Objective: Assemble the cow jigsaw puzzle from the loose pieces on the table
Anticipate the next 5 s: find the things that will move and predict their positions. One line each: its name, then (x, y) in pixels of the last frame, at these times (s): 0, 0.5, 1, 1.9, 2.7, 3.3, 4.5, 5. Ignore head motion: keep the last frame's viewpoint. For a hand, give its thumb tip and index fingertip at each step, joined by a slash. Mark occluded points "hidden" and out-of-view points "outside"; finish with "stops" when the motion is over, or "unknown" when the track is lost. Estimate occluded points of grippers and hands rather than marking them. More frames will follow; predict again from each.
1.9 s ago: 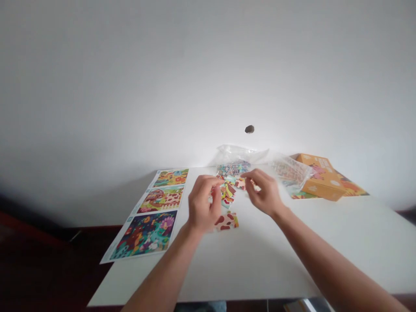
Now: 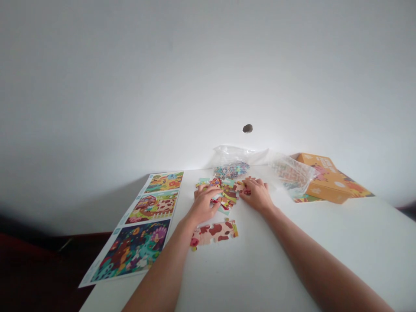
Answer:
left hand: (219, 201)/(224, 192) (223, 204)/(223, 182) (222, 200)/(223, 186) (223, 200)/(230, 189) (227, 197)/(231, 189) (222, 193)/(224, 189) stops
right hand: (243, 193)/(242, 182) (234, 200)/(231, 184) (233, 201)/(229, 184) (234, 197)/(229, 190) (234, 193)/(232, 189) (234, 200)/(232, 187) (233, 205)/(233, 190) (232, 205)/(232, 191)

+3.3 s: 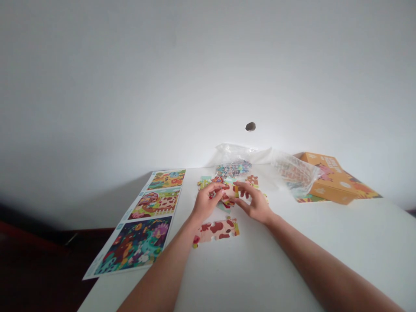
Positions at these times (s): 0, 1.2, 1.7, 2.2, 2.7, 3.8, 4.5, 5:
pink cow puzzle piece with yellow-green edge: (231, 192) (228, 194) (227, 195) (228, 195) (228, 195) (233, 198) (238, 234) (236, 238)
left hand: (224, 191)/(226, 187) (222, 190)/(223, 188) (222, 190)/(223, 188) (222, 190)/(223, 188) (222, 190)/(223, 189) (226, 228)/(227, 220) (227, 219)/(233, 219) (229, 226)/(231, 220)

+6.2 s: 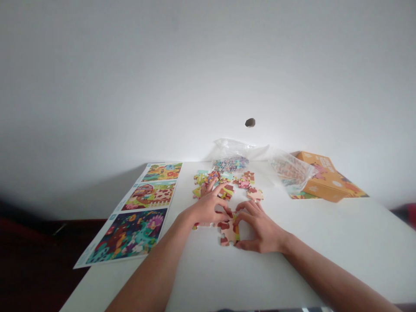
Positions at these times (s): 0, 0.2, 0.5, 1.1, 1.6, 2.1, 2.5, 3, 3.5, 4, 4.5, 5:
pink cow puzzle piece with yellow-green edge: (229, 232) (229, 232) (228, 233) (229, 234) (229, 235) (229, 235) (229, 236) (234, 237) (238, 241) (240, 240) (240, 240) (244, 242)
joined cow puzzle section: (214, 219) (214, 219) (214, 219) (214, 219) (214, 219) (214, 219) (214, 219) (214, 223) (216, 227) (217, 225) (221, 224) (222, 223)
left hand: (227, 220)/(225, 215) (227, 219)/(226, 215) (227, 221)/(227, 215) (227, 221)/(228, 215) (227, 222)/(228, 215) (227, 221)/(228, 215) (227, 221)/(228, 216) (220, 201)/(228, 199) (218, 197)/(224, 193) (218, 193)/(222, 189) (232, 227)/(239, 220) (210, 187)/(212, 181)
right hand: (239, 250)/(236, 226) (239, 250)/(236, 227) (240, 250)/(236, 228) (240, 250)/(236, 229) (239, 251)/(236, 229) (242, 244)/(233, 215) (241, 253)/(230, 232) (240, 255)/(230, 244) (243, 259)/(227, 239) (242, 208)/(234, 201) (251, 193)/(248, 190) (231, 238)/(221, 228)

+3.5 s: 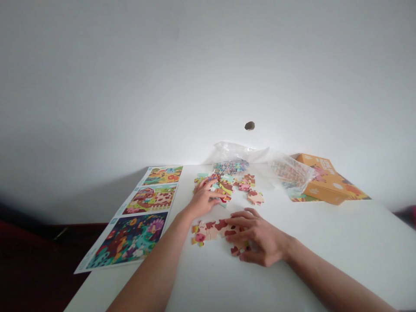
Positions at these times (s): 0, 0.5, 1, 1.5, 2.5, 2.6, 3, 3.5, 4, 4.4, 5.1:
pink puzzle piece with brown spots: (255, 198) (255, 198) (255, 198) (255, 198) (254, 193) (254, 192) (238, 195) (234, 196) (234, 193) (247, 184) (239, 189)
joined cow puzzle section: (216, 231) (217, 229) (221, 227) (223, 227) stops
left hand: (218, 200)/(225, 196) (218, 196)/(222, 192) (233, 230)/(239, 224) (211, 191)/(212, 184) (218, 198)/(221, 188) (218, 197)/(221, 187) (228, 204)/(229, 183) (226, 201)/(230, 185) (225, 198)/(228, 183) (211, 189)/(208, 179) (210, 190)/(210, 181)
right hand: (244, 264)/(227, 243) (242, 211)/(234, 204) (251, 196)/(248, 193) (231, 242)/(221, 231) (254, 188)/(253, 183) (256, 186)/(254, 185) (242, 192)/(245, 194) (239, 194)/(242, 196) (239, 196)/(239, 192) (254, 188)/(253, 180) (245, 193)/(243, 189)

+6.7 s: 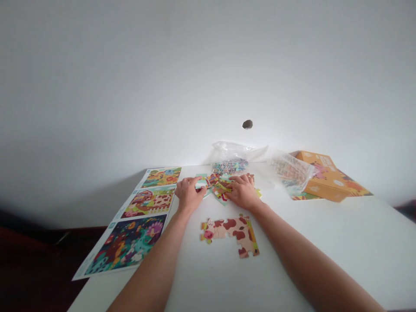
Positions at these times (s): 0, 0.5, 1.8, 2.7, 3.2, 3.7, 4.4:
left hand: (203, 187)/(202, 178) (218, 198)/(222, 187) (209, 188)/(213, 185) (208, 209)/(216, 190) (213, 196)/(215, 180) (213, 187)/(217, 187) (212, 196)/(218, 188)
right hand: (226, 194)/(226, 188) (226, 192)/(227, 190) (229, 190)/(231, 189) (227, 191)/(228, 185) (227, 191)/(227, 184) (230, 189)/(229, 180) (245, 187)/(238, 182)

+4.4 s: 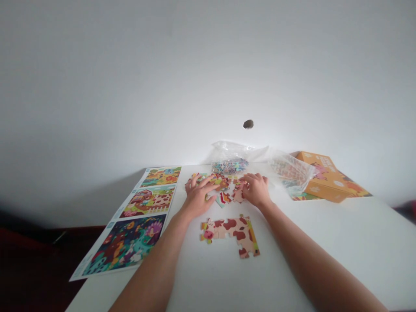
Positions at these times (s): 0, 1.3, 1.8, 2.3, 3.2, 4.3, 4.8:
pink puzzle piece with brown spots: (239, 192) (226, 186) (227, 188) (226, 189) (227, 185) (227, 190) (226, 190)
left hand: (213, 196)/(219, 188) (220, 190)/(220, 181) (223, 193)/(224, 182) (225, 198)/(225, 179) (221, 193)/(220, 176) (220, 190)/(222, 181) (220, 190)/(221, 181)
right hand: (245, 187)/(239, 182) (231, 191)/(231, 181) (233, 187)/(230, 178) (233, 185)/(232, 182) (232, 189)/(234, 180) (226, 200)/(235, 189) (226, 201)/(235, 190)

